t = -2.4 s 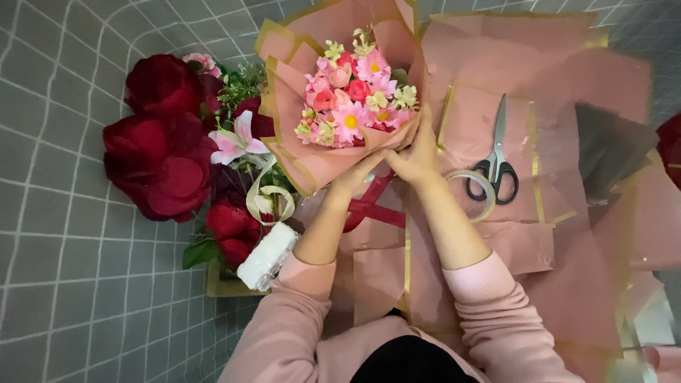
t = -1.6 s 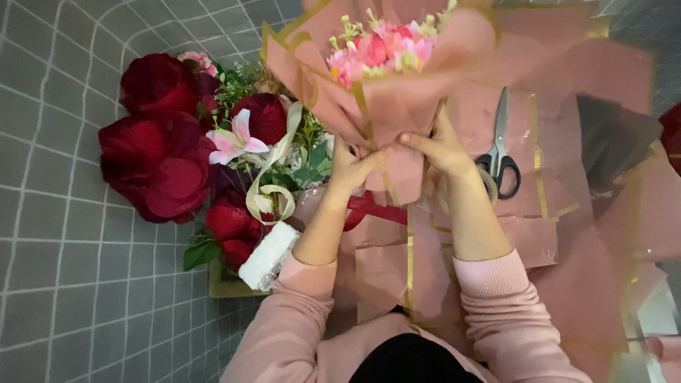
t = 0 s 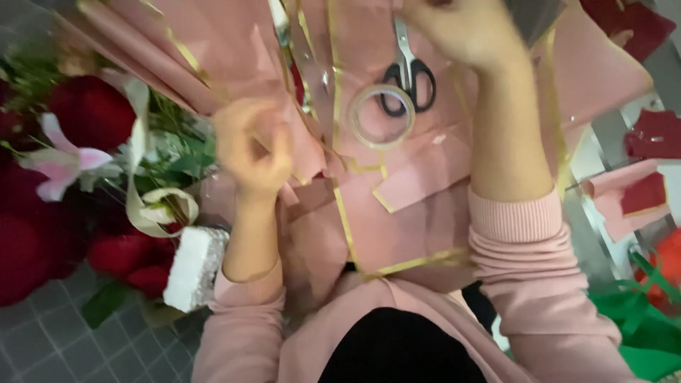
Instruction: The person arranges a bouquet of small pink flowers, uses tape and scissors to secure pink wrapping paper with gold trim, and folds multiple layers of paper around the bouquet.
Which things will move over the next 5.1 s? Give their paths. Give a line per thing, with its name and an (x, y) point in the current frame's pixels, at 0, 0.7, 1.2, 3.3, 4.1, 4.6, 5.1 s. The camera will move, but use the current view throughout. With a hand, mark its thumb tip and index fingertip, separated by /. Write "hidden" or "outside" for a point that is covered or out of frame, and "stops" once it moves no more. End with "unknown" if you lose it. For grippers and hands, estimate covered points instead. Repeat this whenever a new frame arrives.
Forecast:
black-handled scissors: (406, 66) (412, 68) (438, 29) (238, 189) stops
roll of clear tape: (382, 116) (377, 117) (375, 114) (200, 159) stops
folded pink wrapping sheet with gold trim: (218, 197) (218, 197) (218, 197) (266, 242) (318, 158) (297, 52) (295, 69)
left hand: (276, 112)/(265, 103) (391, 152)/(377, 115) (392, 142)/(377, 132) (116, 214)/(100, 221) (149, 160)/(127, 173) (320, 162)/(315, 119) (289, 144)/(280, 103)
right hand: (400, 11)/(417, 11) (408, 76)/(412, 39) (436, 13)/(453, 13) (276, 275)/(234, 252) (402, 185)/(389, 175) (380, 70)/(390, 54) (385, 70)/(386, 32)

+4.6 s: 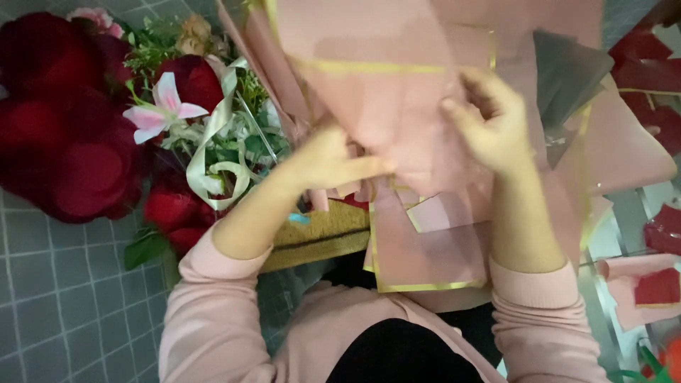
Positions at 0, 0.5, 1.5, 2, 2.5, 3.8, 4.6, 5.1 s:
folded pink wrapping sheet with gold trim: (378, 74) (367, 89) (432, 111) (420, 120) (427, 135) (420, 141) (445, 136) (440, 141)
crumpled scrap of clear tape: hidden hidden (479, 95) (480, 99) hidden hidden (438, 80) (430, 85)
left hand: (388, 159)/(391, 123) (351, 146)/(353, 112) (443, 227)/(466, 195) (471, 186)/(479, 153) (463, 199)/(472, 164) (461, 198)/(464, 157) (439, 143)/(423, 109) (439, 153)/(415, 106)
right hand: (450, 99)/(460, 89) (451, 102)/(454, 74) (487, 102)/(487, 94) (481, 100)/(482, 95) (531, 79)/(536, 85) (481, 85)/(479, 85) (433, 107)/(429, 105) (434, 112)/(425, 109)

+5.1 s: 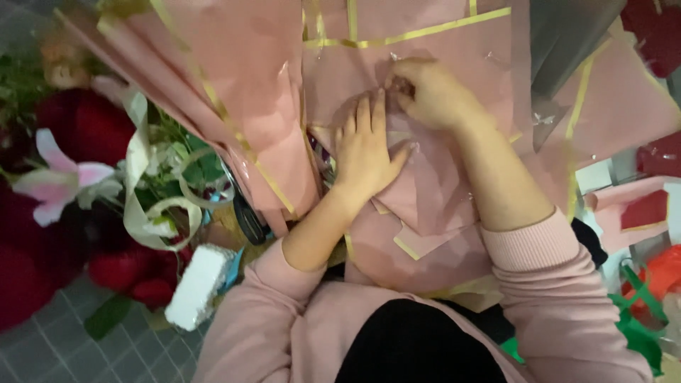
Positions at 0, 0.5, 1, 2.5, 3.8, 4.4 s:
crumpled scrap of clear tape: (394, 60) hidden hidden hidden hidden (508, 159)
left hand: (413, 143)/(378, 90) (419, 138)/(379, 88) (409, 128)/(380, 83) (426, 168)/(405, 120) (425, 161)/(437, 119) (497, 194)/(496, 130)
right hand: (403, 94)/(392, 92) (401, 97)/(401, 88) (453, 101)/(444, 94) (459, 96)/(450, 93) unknown

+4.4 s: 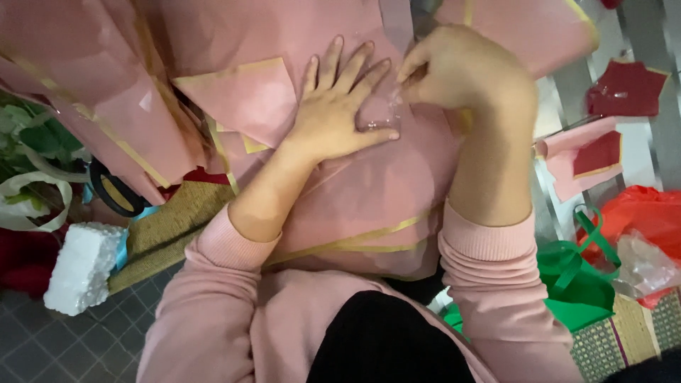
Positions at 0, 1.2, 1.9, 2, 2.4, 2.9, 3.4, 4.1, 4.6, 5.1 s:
crumpled scrap of clear tape: (397, 96) (402, 115) (376, 60) (374, 60) (397, 30) (369, 52) (372, 52) (361, 64) (368, 55) (355, 46)
left hand: (396, 138)/(387, 64) (396, 148)/(382, 56) (398, 149)/(368, 45) (398, 149)/(368, 46) (401, 146)/(364, 40) (375, 99)/(345, 27) (376, 97)/(330, 20) stops
right hand: (402, 92)/(398, 86) (404, 130)/(407, 130) (387, 68)/(382, 76) (388, 67)/(380, 74) (410, 43)/(406, 42) (381, 54)/(370, 55) (388, 52)/(379, 48) (386, 70)/(371, 68) (387, 61)/(376, 59) (371, 46)/(367, 53)

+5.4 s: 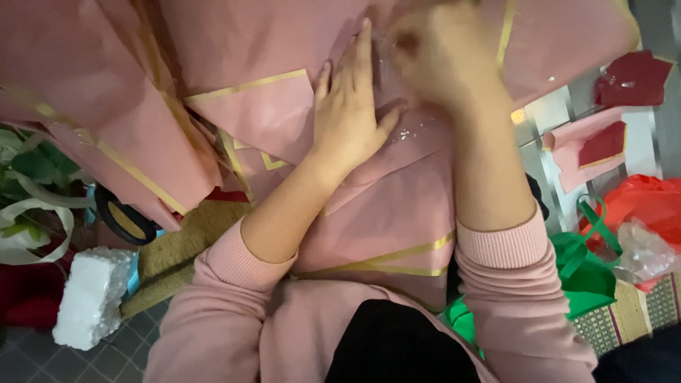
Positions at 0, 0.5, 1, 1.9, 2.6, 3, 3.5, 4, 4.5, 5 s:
crumpled scrap of clear tape: (384, 45) (382, 58) (384, 57) (381, 8) (365, 41) (371, 50) (378, 51) (368, 41) outside outside
left hand: (402, 107)/(360, 27) (403, 109)/(362, 27) (401, 108)/(363, 27) (391, 75)/(380, 27) (366, 49)/(368, 45) (363, 49)/(368, 49) (379, 60)/(380, 56) (369, 53)/(362, 41) (413, 112)/(391, 46) (402, 107)/(391, 38)
right hand: (404, 42)/(398, 53) (399, 50)/(398, 62) (400, 45)/(400, 55) (384, 4)/(383, 10) (392, 41)/(347, 16) (423, 46)/(415, 6) (395, 43)/(402, 22) (374, 42)/(362, 36) outside outside

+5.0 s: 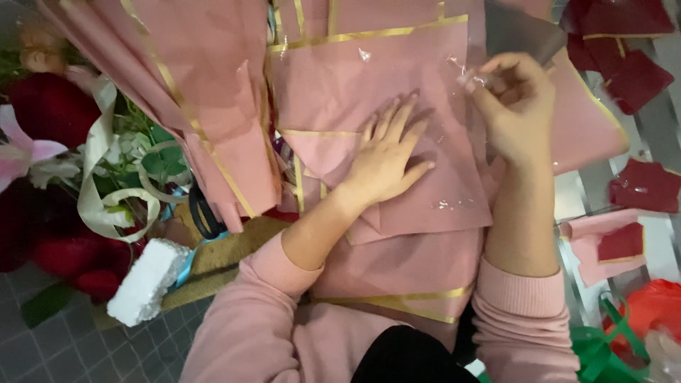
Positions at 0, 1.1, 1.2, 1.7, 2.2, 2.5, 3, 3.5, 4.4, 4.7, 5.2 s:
folded pink wrapping sheet with gold trim: (381, 128) (363, 132) (361, 132) (367, 131) (371, 130) (375, 134) (371, 135) (368, 136) (372, 138) (371, 136) (367, 135)
left hand: (433, 166)/(431, 117) (418, 169)/(405, 114) (418, 169)/(405, 113) (422, 171)/(421, 117) (433, 147)/(433, 103) (421, 82)/(425, 56) (430, 117)/(422, 58) stops
right hand: (468, 81)/(484, 77) outside outside (458, 68)/(442, 67) (439, 74)/(436, 57) (435, 83)/(433, 63) (430, 83)/(431, 65) (433, 74)/(432, 70) (425, 76)/(427, 74) stops

